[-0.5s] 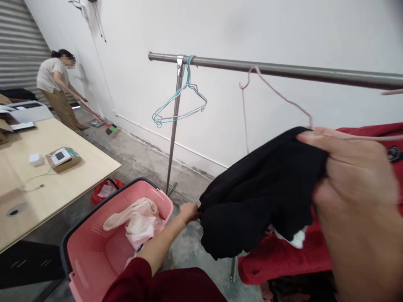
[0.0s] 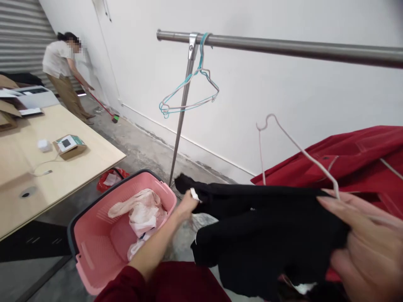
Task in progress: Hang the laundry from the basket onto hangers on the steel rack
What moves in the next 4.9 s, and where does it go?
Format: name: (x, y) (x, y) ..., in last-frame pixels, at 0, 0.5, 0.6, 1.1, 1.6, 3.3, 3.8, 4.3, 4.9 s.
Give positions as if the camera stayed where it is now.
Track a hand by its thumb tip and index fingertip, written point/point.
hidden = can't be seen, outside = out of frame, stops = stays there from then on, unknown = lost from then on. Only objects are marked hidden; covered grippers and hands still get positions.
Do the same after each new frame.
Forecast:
black top with white lace collar: (264, 235) (222, 221) (239, 226) (285, 209) (243, 196) (228, 232) (210, 200) (262, 237) (241, 223)
pale pink wire hanger: hidden (323, 178) (351, 195) outside (359, 185) (288, 219) (284, 246) (302, 214) (351, 212)
left hand: (211, 194)/(209, 201) (329, 197)/(294, 194) (370, 195)/(307, 186) (239, 146)/(235, 150) (343, 166)/(314, 164) (215, 160)/(211, 164) (232, 164)/(231, 170) (267, 196)/(268, 187) (293, 182)/(273, 180)

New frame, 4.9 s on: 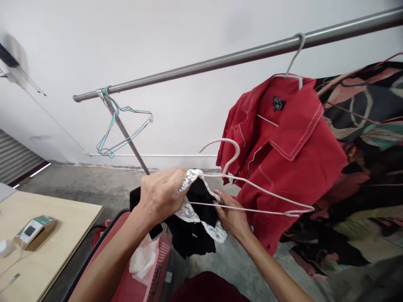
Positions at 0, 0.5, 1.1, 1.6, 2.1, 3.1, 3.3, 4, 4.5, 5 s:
black top with white lace collar: (192, 222) (182, 217) (177, 212) (183, 223) (178, 223) (183, 223) (186, 221) (186, 220) (179, 213) (178, 206)
pale pink wire hanger: (227, 178) (167, 185) (166, 182) (178, 190) (164, 180) (199, 167) (197, 167) (199, 173) (175, 161) (178, 158)
left hand: (186, 176)/(184, 178) (144, 191)/(146, 190) (136, 186)/(136, 183) (150, 197)/(151, 189) (144, 186)/(146, 185) (136, 184)/(140, 178) (145, 181)/(147, 198) (157, 185)/(152, 174) (146, 171)/(149, 169) (151, 166)/(152, 164)
right hand: (216, 204)/(214, 196) (223, 187)/(222, 186) (226, 192)/(225, 197) (237, 191)/(234, 192) (218, 190)/(214, 182) (236, 180)/(232, 178) (234, 181)/(228, 176) (237, 185)/(232, 184) (238, 176)/(234, 170) (223, 169)/(219, 166)

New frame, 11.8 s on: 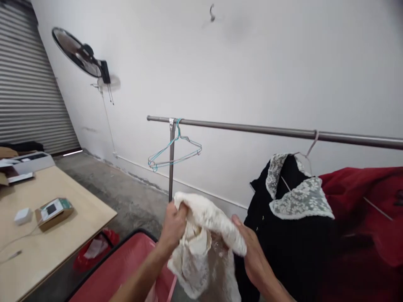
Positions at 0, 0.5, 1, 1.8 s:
cream lace garment: (205, 247) (220, 243) (221, 258) (208, 220)
left hand: (193, 203)/(194, 213) (207, 198)/(203, 197) (210, 201)/(210, 206) (202, 167)/(205, 169)
right hand: (236, 222)/(222, 219) (254, 210)/(251, 208) (230, 205)/(231, 201) (221, 220)/(218, 220)

